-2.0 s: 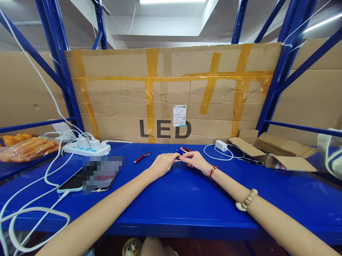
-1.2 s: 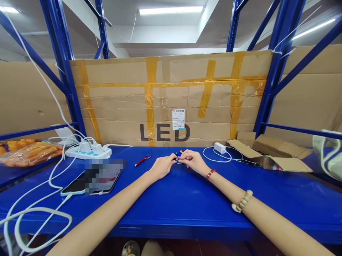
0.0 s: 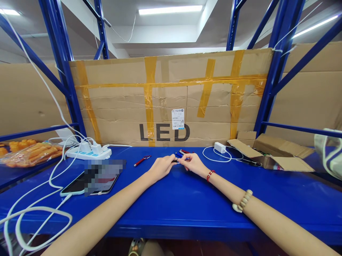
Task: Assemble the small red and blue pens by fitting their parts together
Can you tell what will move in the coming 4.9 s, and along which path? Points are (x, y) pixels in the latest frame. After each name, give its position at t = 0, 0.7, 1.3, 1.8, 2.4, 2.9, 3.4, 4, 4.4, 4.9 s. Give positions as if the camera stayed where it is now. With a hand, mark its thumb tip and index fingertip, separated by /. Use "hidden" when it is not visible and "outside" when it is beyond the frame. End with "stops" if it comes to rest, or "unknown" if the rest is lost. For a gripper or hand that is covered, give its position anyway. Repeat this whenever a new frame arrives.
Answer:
right hand: (177, 160)/(182, 164) (176, 158)/(180, 164) (177, 159)/(177, 158) (178, 162)/(180, 162) (178, 162)/(183, 164) (177, 161)/(182, 163) (178, 160)/(179, 161) stops

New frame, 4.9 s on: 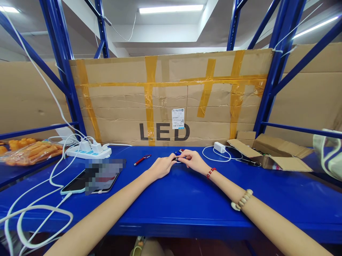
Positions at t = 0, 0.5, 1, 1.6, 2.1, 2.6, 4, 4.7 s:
dark pen barrel: (174, 159) (174, 159) (175, 161) (176, 162) (172, 156) (167, 153) (172, 160) (171, 159)
small silver pen cap: (177, 159) (177, 159) (178, 162) (180, 166) (164, 198) stops
left hand: (175, 162)/(175, 160) (175, 162)/(175, 160) (176, 164)/(176, 163) (177, 165)/(178, 163) (173, 159)/(174, 156) (168, 155)/(168, 151) (175, 160)/(169, 164) (174, 161)/(172, 158)
right hand: (178, 159)/(178, 160) (178, 159)/(177, 158) (178, 163)/(180, 163) (175, 170)/(180, 169) (175, 164)/(175, 166) (168, 192)/(163, 184) (179, 166)/(177, 166) (176, 159)/(174, 158)

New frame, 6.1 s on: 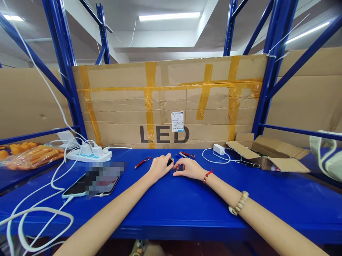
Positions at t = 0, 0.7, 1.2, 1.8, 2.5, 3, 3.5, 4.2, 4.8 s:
right hand: (173, 175)/(174, 170) (175, 173)/(175, 171) (175, 173)/(176, 171) (173, 175)/(176, 170) (174, 175)/(176, 172) (176, 168)/(176, 168) stops

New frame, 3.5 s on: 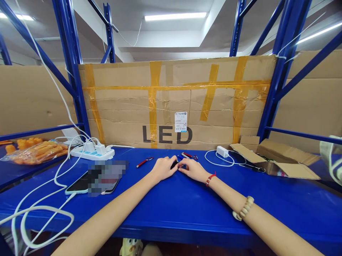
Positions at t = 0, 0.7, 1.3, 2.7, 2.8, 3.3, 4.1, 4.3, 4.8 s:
right hand: (180, 169)/(178, 168) (179, 169)/(177, 168) (179, 170)/(177, 169) (178, 169)/(179, 170) (178, 169)/(179, 170) (178, 168)/(178, 169) (180, 159)/(180, 159) (181, 160)/(180, 161) (181, 161)/(181, 163)

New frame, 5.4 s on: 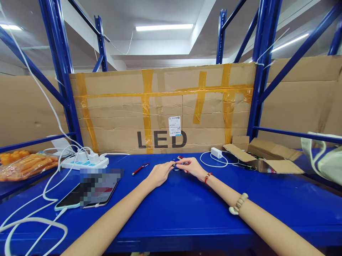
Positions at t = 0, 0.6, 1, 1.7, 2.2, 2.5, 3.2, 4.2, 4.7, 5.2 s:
right hand: (177, 166)/(175, 164) (177, 170)/(179, 170) (177, 173)/(181, 173) (176, 171)/(179, 173) (176, 169)/(179, 171) (175, 167)/(179, 170) (175, 169)/(177, 169) stops

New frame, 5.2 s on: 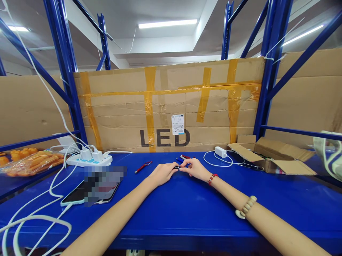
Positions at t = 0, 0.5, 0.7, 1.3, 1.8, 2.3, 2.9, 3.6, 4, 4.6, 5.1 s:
right hand: (179, 169)/(181, 169) (179, 169)/(181, 169) (179, 169)/(181, 169) (179, 169)/(181, 169) (179, 169)/(181, 169) (179, 172)/(183, 174) (178, 169)/(182, 172) (178, 164)/(181, 169) (178, 166)/(176, 162) (179, 165)/(177, 163) (179, 167)/(178, 166)

